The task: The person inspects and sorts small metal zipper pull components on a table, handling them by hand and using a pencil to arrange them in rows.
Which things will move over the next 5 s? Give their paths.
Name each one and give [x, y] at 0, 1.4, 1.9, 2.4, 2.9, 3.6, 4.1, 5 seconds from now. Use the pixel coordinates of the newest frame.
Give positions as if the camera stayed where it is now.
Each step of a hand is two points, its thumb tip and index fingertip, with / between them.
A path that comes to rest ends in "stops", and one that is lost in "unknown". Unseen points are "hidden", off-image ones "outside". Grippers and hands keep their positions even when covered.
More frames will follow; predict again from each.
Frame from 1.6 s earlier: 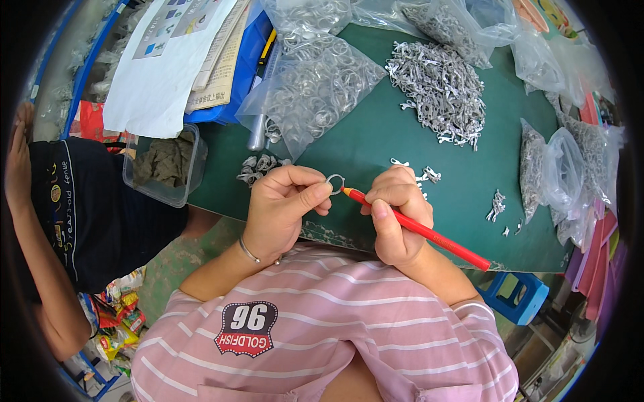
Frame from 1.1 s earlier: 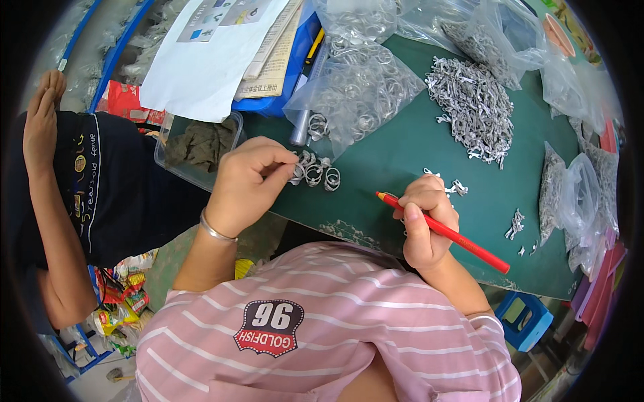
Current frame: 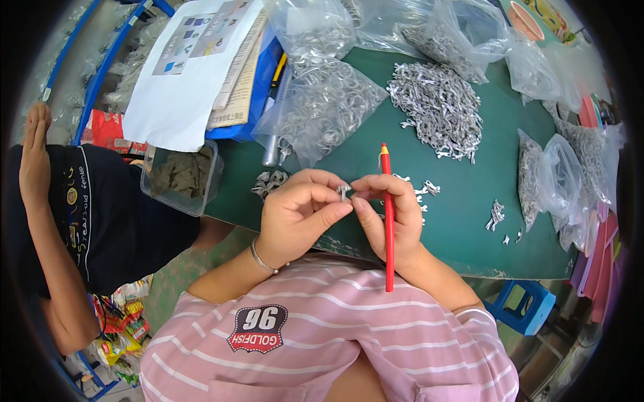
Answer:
red pencil: [388, 217] [389, 221] [389, 220] [389, 219] [416, 238] [416, 241] [418, 237] [278, 110]
silver metal ring with round face: [344, 191] [351, 195] [347, 194] [348, 194] [343, 189] [347, 195] [277, 173] hidden
left hand: [344, 210]/[340, 202] [338, 203]/[343, 197] [342, 208]/[345, 203] [345, 208]/[345, 200] [342, 203]/[341, 196] [344, 208]/[343, 203] [269, 183]/[266, 175] [257, 224]/[252, 214]
right hand: [355, 201]/[366, 182] [355, 203]/[372, 187] [357, 201]/[370, 186] [359, 199]/[372, 186] [382, 212]/[386, 211] [382, 212]/[387, 213] [381, 213]/[384, 214] [284, 77]/[286, 71]

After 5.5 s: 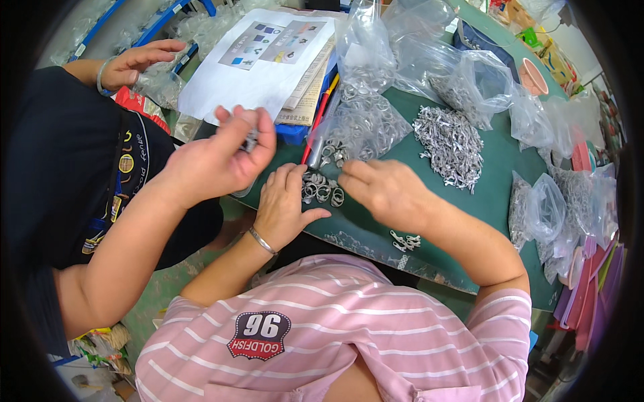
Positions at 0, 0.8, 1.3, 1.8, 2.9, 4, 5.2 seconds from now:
bunch of silver rings: [321, 189] [314, 187] [319, 187] [312, 196] [316, 178] [356, 99] [371, 104]
clear bag of silver rings: [364, 126] [364, 126] [364, 126] [364, 126] [364, 126] [400, 93] [408, 138]
left hand: [322, 212]/[303, 164] [309, 198]/[307, 173] [309, 203]/[310, 172] [295, 164]/[321, 176] [320, 163]/[334, 176] [356, 66]/[372, 70] [384, 136]/[392, 122]
right hand: [358, 195]/[353, 187] [325, 206]/[329, 178] [325, 204]/[329, 182] [316, 210]/[313, 181] [339, 202]/[333, 184] [410, 105]/[410, 98] [398, 127]/[399, 115]

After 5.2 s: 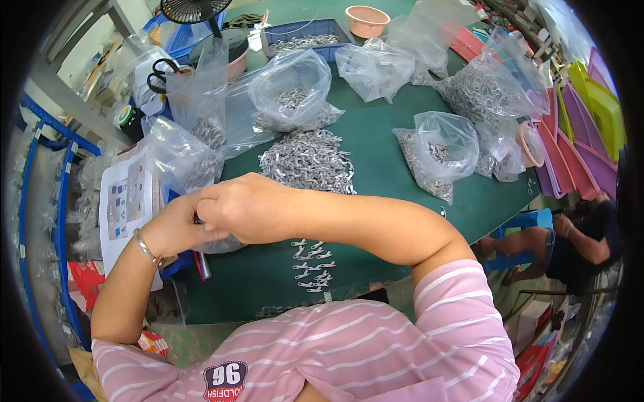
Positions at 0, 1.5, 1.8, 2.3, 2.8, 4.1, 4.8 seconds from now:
clear bag of silver rings: [223, 239] [436, 63] [418, 85] [416, 61] [416, 61] [413, 66] [408, 67]
left hand: [223, 233]/[226, 213] [186, 224]/[181, 221] [210, 230]/[206, 225] [235, 234]/[234, 229] [244, 244]/[243, 239] [260, 252]/[261, 246] [270, 256]/[269, 250]
right hand: [222, 224]/[213, 218] [455, 37]/[447, 41] [419, 60]/[416, 65] [349, 101]/[343, 68] [388, 72]/[381, 67] [437, 21]/[438, 20] [418, 49]/[422, 51]

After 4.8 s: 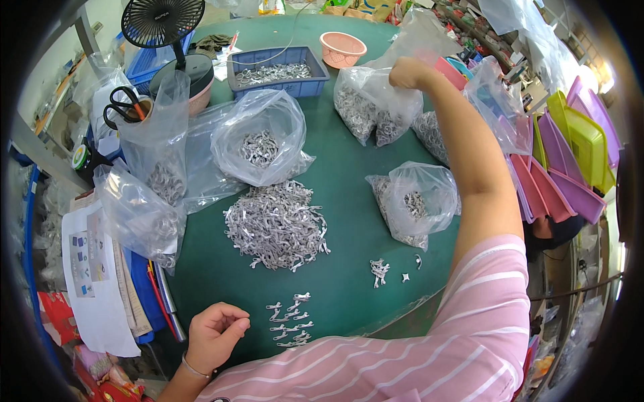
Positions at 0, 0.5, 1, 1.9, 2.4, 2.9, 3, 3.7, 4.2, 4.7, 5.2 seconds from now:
clear bag of silver rings: [394, 119] [392, 114] [392, 114] [392, 114] [392, 114] [392, 114] [392, 114] [392, 114] [392, 114] [391, 113] [375, 150]
clear bag of small metal parts: [358, 106] [356, 104] [358, 103] [356, 98] [357, 109] [358, 100] [359, 103] [366, 88] [359, 80] [355, 96] [355, 96]
left hand: [246, 322]/[245, 316] [248, 324]/[246, 317] [253, 325]/[251, 319] [257, 325]/[256, 319] [254, 323]/[254, 318] [259, 322]/[259, 317] [260, 322]/[259, 317] [260, 322]/[259, 318] [254, 321]/[253, 317] [252, 320]/[252, 315] [232, 315]/[233, 305]
right hand: [397, 84]/[400, 86] [385, 87]/[381, 88] [380, 77]/[366, 71] [373, 66]/[377, 66] [350, 102]/[358, 71] [377, 62]/[377, 72] [374, 71]/[379, 80] [355, 144]/[343, 123] [341, 109]/[340, 89] [398, 89]/[406, 92] [374, 177]/[366, 168]

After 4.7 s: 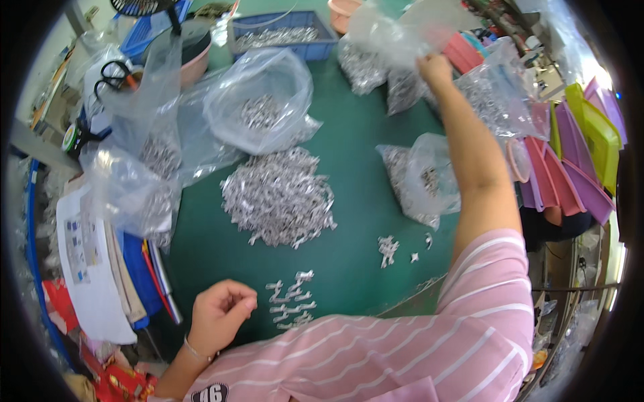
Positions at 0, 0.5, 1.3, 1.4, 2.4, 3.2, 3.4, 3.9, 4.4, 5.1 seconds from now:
small bunch of zipper pulls: [291, 300] [291, 300] [291, 300] [291, 300] [291, 300] [291, 300] [291, 300] [290, 308] [289, 314] [289, 314]
silver zipper pull: hidden hidden [317, 286] [318, 285] [310, 301] [310, 301] [310, 301] hidden hidden hidden
silver zipper pull: hidden hidden [312, 271] [312, 271] [317, 283] [315, 291] [318, 291] hidden hidden hidden
left hand: [252, 300]/[251, 296] [231, 294]/[231, 284] [270, 290]/[271, 279] [270, 290]/[271, 279] [266, 297]/[269, 289] [270, 294]/[278, 282] [272, 298]/[276, 289] [289, 324]/[284, 296] [261, 254]/[266, 235] [276, 279]/[279, 270]
right hand: [414, 59]/[422, 62] [390, 148]/[382, 137] [329, 283]/[326, 279] [331, 282]/[328, 279] [328, 277]/[324, 275] [327, 291]/[322, 286] [326, 294]/[324, 290] [303, 320]/[292, 300] [314, 261]/[294, 250] [339, 270]/[332, 265]

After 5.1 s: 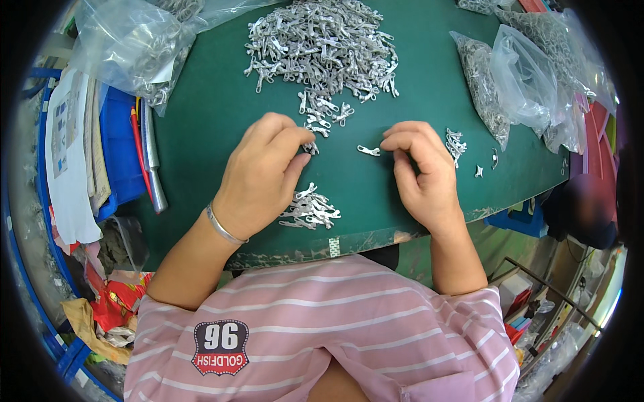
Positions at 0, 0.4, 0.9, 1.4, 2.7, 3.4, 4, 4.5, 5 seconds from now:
silver zipper pull: [368, 151] [368, 151] [368, 151] [368, 151] [368, 151] [368, 151] [350, 173] [349, 178] [349, 178]
silver zipper pull: [344, 114] [344, 114] [361, 142] [351, 155] hidden [356, 156] [356, 156] [344, 163] [346, 163]
silver zipper pull: hidden hidden [353, 133] [353, 133] [353, 133] [353, 133] [353, 133] [353, 133] [349, 148]
silver zipper pull: [311, 148] [311, 145] [305, 139] [317, 143] hidden [320, 155] [320, 154] [313, 166] [313, 166]
left hand: [301, 156]/[308, 140] [302, 152]/[305, 135] [300, 145]/[304, 134] [312, 153]/[310, 138] [332, 158]/[332, 155] [282, 161]/[286, 152] [306, 167]/[314, 159] [287, 162]/[291, 153] [288, 151]/[292, 143]
right hand: [390, 158]/[384, 146] [355, 135]/[351, 125] [381, 143]/[368, 130] [362, 158]/[362, 151] [364, 135]/[364, 131] [383, 171]/[383, 164] [361, 180]/[363, 174] [367, 167]/[363, 156] [356, 149]/[352, 138]

